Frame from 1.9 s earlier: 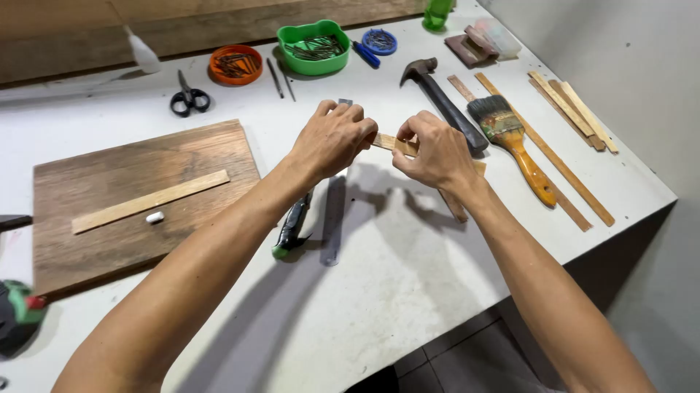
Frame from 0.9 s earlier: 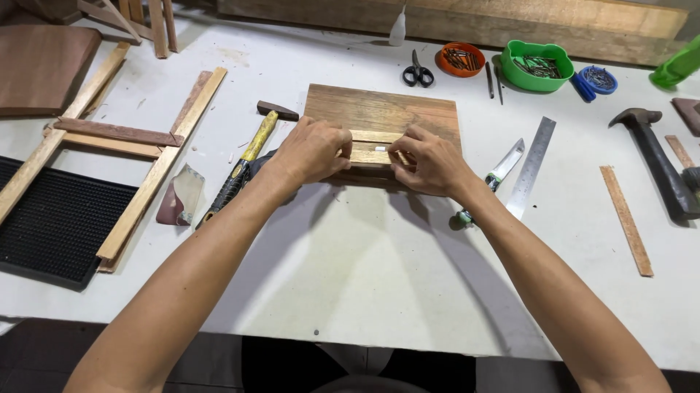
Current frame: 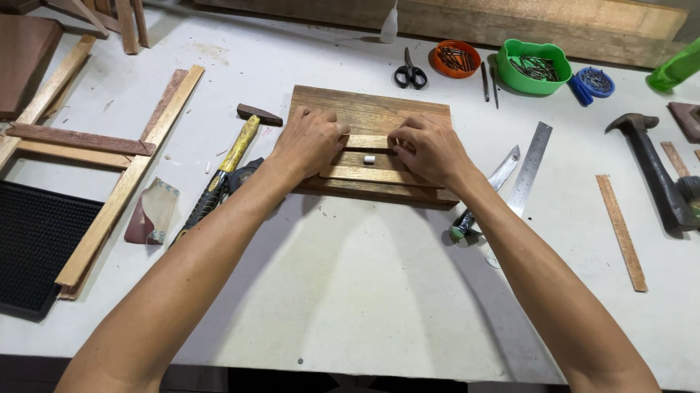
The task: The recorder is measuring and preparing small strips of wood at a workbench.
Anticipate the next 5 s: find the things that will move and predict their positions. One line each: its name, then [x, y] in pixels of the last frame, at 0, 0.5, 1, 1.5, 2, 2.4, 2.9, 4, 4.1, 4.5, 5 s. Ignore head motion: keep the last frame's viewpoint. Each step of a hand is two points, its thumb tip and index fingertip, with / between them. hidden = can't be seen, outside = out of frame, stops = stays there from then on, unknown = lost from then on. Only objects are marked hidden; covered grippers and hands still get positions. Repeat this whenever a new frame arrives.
light wooden strip with a darker reverse side: [377, 176] [377, 176] [377, 176] [377, 176] [377, 176] [377, 176] [377, 176] [349, 173] [346, 172] [329, 171] [349, 174]
light wooden strip: [369, 142] [335, 126] [200, 110] [203, 113] [208, 112] [213, 118] stops
left hand: [344, 144]/[344, 134] [307, 145]/[289, 150] [185, 146]/[165, 141] [193, 142]/[181, 140] [179, 136]/[186, 144] [191, 145]/[189, 140] [305, 170]/[300, 160] [326, 180]/[324, 171] [319, 176]/[319, 171] [296, 174]/[294, 166] [224, 189]/[221, 179]
right hand: [394, 149]/[393, 140] [361, 127]/[359, 122] [222, 132]/[205, 106] [210, 122]/[207, 112] [215, 121]/[208, 110] [251, 129]/[239, 115] [354, 153]/[347, 141] [364, 185]/[365, 175] [359, 186]/[360, 175] [339, 186]/[342, 177] [250, 190]/[249, 177]

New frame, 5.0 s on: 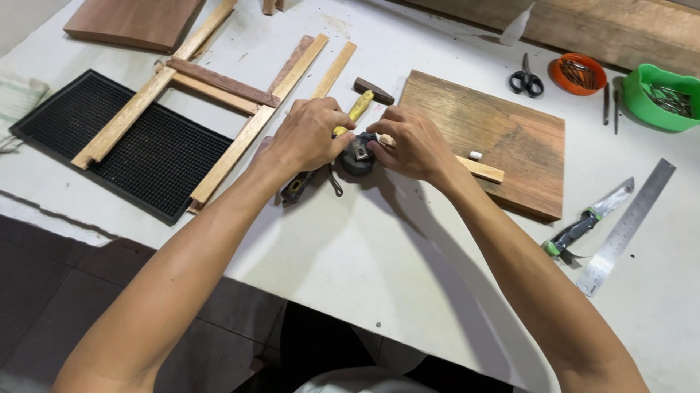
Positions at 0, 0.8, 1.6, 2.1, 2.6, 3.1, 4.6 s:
piece of reddish sandpaper: [266, 151] [278, 137] [451, 127] [446, 152] [465, 158] [460, 150] [476, 120]
left hand: [353, 139]/[351, 130] [274, 147]/[271, 140] [433, 128]/[442, 126] [439, 163]/[460, 154] [462, 174]/[477, 163] [461, 166]/[473, 156] [471, 127]/[472, 129]
right hand: [371, 147]/[371, 135] [297, 148]/[297, 138] [453, 134]/[460, 132] [491, 172]/[486, 162] [494, 176]/[497, 173] [487, 173]/[495, 176] [457, 164]/[482, 133]

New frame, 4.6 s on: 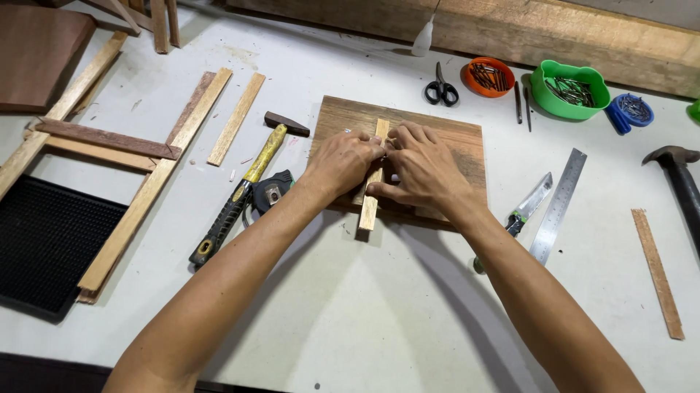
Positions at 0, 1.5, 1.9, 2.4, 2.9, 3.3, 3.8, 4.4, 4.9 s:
piece of reddish sandpaper: [378, 146] [381, 182] [380, 146] [377, 121] [377, 166] [377, 132] [376, 109] [381, 163] [376, 127]
left hand: [375, 153]/[378, 154] [374, 192]/[380, 182] [374, 155]/[376, 151] [378, 132]/[380, 128] [371, 184]/[372, 176] [374, 144]/[376, 140] [378, 126]/[380, 120] [377, 176]/[380, 169] [374, 137]/[378, 132]
right hand: [366, 195]/[390, 156] [375, 231]/[388, 177] [373, 192]/[387, 143] [372, 168]/[389, 127] [371, 213]/[387, 166] [372, 173]/[387, 137] [371, 153]/[387, 119] [377, 200]/[391, 167] [372, 164]/[389, 139]

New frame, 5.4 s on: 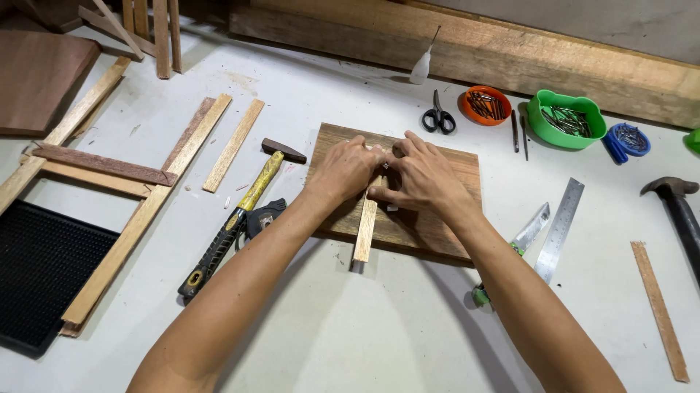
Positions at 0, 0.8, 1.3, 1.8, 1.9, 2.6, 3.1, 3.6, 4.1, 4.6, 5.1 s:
piece of reddish sandpaper: [376, 152] [377, 188] [374, 140] [373, 155] [374, 165] [365, 221] [365, 200] [370, 143] [368, 172] [369, 213] [369, 156]
left hand: [379, 163]/[383, 162] [380, 206]/[387, 198] [378, 153]/[386, 153] [379, 172]/[390, 166] [377, 181]/[389, 175] [367, 214]/[361, 195] [372, 194]/[362, 179] [373, 137]/[366, 123] [374, 168]/[362, 160] [372, 214]/[361, 211] [372, 154]/[360, 150]
right hand: [368, 197]/[384, 161] [371, 245]/[387, 193] [371, 199]/[385, 153] [373, 197]/[392, 175] [371, 207]/[392, 185] [386, 277]/[385, 223] [373, 249]/[374, 198] [370, 186]/[381, 148] [363, 228]/[388, 190] [370, 281]/[377, 220] [362, 201]/[375, 162]

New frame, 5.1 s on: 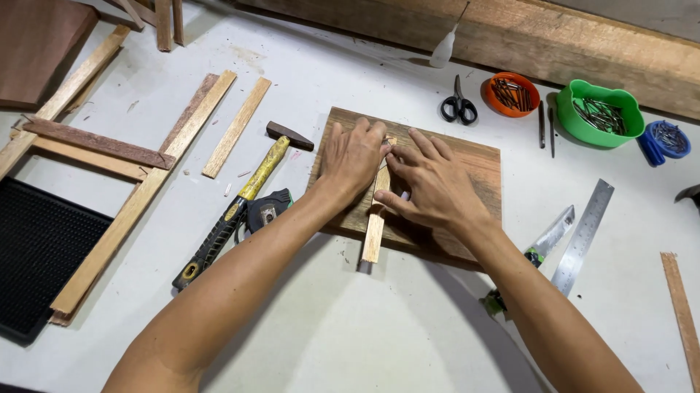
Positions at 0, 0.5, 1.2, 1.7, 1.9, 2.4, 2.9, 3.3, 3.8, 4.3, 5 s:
light wooden strip with a darker reverse side: [381, 199] [382, 196] [395, 210] [386, 202] [382, 199] [381, 197] [389, 202] [385, 199] [382, 192] [382, 203] [386, 202]
piece of reddish sandpaper: [385, 148] [388, 140] [387, 218] [388, 169] [388, 145] [387, 144] [389, 196] [390, 166] [393, 129] [354, 172] [331, 174]
left hand: [388, 147]/[376, 142] [393, 139]/[381, 135] [391, 220]/[378, 211] [393, 168]/[379, 161] [393, 141]/[380, 138] [391, 144]/[378, 140] [395, 192]/[380, 189] [392, 167]/[381, 164] [395, 127]/[384, 123] [353, 153]/[351, 144] [394, 207]/[380, 194]
right hand: [376, 198]/[391, 156] [375, 203]/[397, 153] [381, 290]/[397, 228] [378, 225]/[395, 174] [377, 194]/[400, 153] [377, 204]/[397, 153] [378, 263]/[400, 200] [378, 232]/[399, 176] [382, 174]/[402, 137] [364, 203]/[367, 161] [423, 209]/[416, 188]

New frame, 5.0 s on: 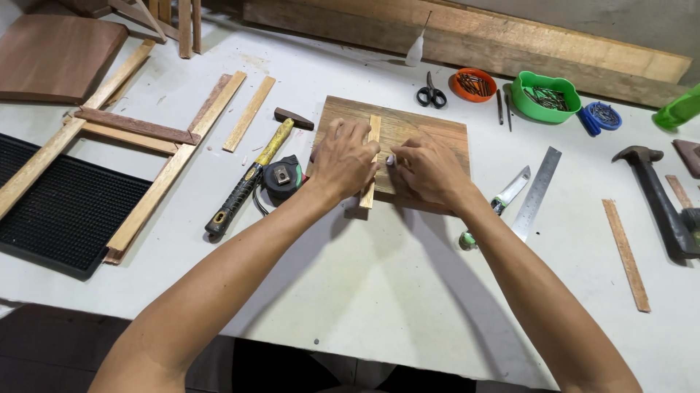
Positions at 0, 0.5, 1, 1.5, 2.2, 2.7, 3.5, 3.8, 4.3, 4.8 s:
piece of reddish sandpaper: [326, 142] [330, 142] [338, 134] [336, 135] [354, 138] [368, 141] [375, 121] [379, 106] [366, 155] [377, 119]
left hand: [378, 167]/[366, 157] [381, 174]/[368, 171] [370, 157]/[367, 158] [373, 156]/[366, 158] [339, 137]/[341, 135] [364, 146]/[361, 138] [378, 126]/[368, 123] [380, 107]/[370, 108] [372, 159]/[361, 160] [378, 116]/[370, 117]
right hand: [401, 167]/[395, 152] [396, 163]/[391, 152] [389, 167]/[383, 147] [382, 174]/[377, 154] [368, 140]/[372, 104] [383, 153]/[386, 129] [365, 185]/[394, 110] [364, 183]/[392, 108] [365, 189]/[382, 129] [364, 185]/[396, 110]

